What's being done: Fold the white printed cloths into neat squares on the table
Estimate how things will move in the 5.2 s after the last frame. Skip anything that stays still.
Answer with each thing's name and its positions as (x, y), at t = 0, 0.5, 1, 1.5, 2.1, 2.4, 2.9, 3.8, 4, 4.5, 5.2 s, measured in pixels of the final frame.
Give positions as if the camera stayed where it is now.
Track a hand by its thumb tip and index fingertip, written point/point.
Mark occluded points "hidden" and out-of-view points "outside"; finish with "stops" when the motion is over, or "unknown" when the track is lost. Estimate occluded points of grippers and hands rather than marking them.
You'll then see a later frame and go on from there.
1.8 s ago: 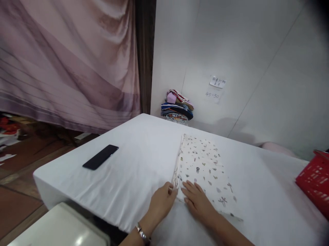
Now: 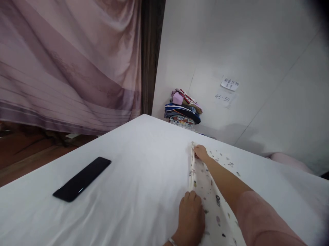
white printed cloth: (212, 187) (212, 188) (210, 188) (215, 185) (213, 185) (213, 186) (219, 191) (232, 201) (239, 210) (241, 211) (243, 212)
left hand: (199, 207)/(201, 207) (199, 207)/(202, 208) (198, 205)/(202, 207) (198, 204)/(202, 207) (197, 204)/(201, 207) (197, 204)/(201, 208) (196, 202)/(200, 205) (199, 201)/(200, 199) (213, 233)/(209, 224) outside outside
right hand: (195, 151)/(194, 154) (193, 151)/(193, 153) (195, 150)/(195, 149) (217, 155)/(217, 152) (195, 151)/(196, 146) (194, 149)/(195, 145) (221, 186)/(219, 177) outside outside outside outside

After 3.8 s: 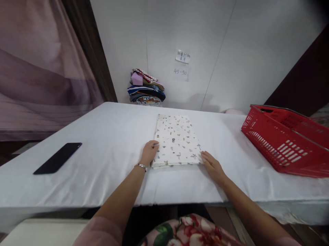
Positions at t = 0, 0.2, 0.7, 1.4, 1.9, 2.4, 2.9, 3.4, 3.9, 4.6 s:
left hand: (158, 146)/(159, 145) (163, 154)/(162, 153) (171, 164)/(171, 162) (172, 165)/(171, 163) (171, 162)/(170, 162) (167, 164)/(172, 164) (172, 164)/(173, 164) (171, 161)/(172, 163) (170, 163)/(174, 164) (173, 162)/(173, 163)
right hand: (203, 161)/(199, 155) (203, 166)/(200, 160) (194, 161)/(190, 160) stops

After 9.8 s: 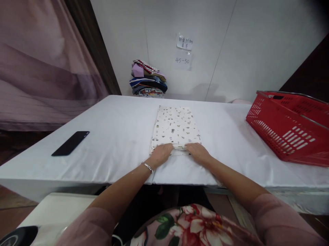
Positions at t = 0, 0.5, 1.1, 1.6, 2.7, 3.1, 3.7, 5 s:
left hand: (169, 150)/(172, 150) (172, 153)/(174, 153) (172, 152)/(174, 149) (174, 153)/(175, 150) (168, 150)/(172, 150) (170, 152)/(172, 151) (168, 152)/(170, 153) (169, 160)/(173, 159)

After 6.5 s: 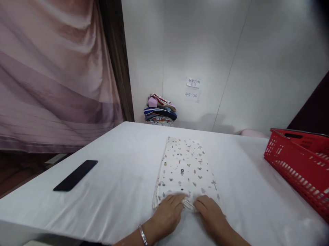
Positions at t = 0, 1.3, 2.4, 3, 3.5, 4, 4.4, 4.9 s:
left hand: (178, 210)/(186, 206) (172, 207)/(182, 201) (174, 153)/(179, 152) (174, 150)/(176, 150) (174, 143)/(172, 142) (178, 155)/(176, 149) (164, 154)/(160, 151) (159, 154)/(156, 149)
right hand: (202, 210)/(194, 208) (204, 215)/(192, 206) (202, 156)/(195, 154) (196, 151)/(193, 151) (195, 151)/(192, 146) (192, 158)/(192, 151) (202, 157)/(203, 153) (200, 194)/(199, 182)

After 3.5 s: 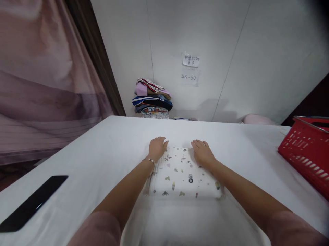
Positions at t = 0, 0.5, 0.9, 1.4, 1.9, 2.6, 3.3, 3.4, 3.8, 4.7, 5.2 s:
white printed cloth: (185, 172) (184, 172) (182, 172) (178, 183) (179, 181) (182, 185) stops
left hand: (168, 143)/(166, 141) (174, 159)/(171, 149) (155, 161)/(149, 156) (148, 160)/(145, 153) (153, 156)/(149, 152) (154, 159)/(154, 155) (153, 159)/(154, 158) (152, 157)/(152, 157) (151, 156)/(150, 158) (152, 155)/(154, 158) (152, 155)/(154, 159)
right hand: (195, 152)/(191, 144) (191, 160)/(191, 150) (205, 160)/(205, 152) (205, 220)/(201, 197) (202, 171)/(201, 164) (179, 149)/(174, 146) (176, 145)/(174, 144) (175, 143)/(172, 143) (173, 145)/(172, 146) (177, 147)/(179, 149) (180, 144)/(181, 147)

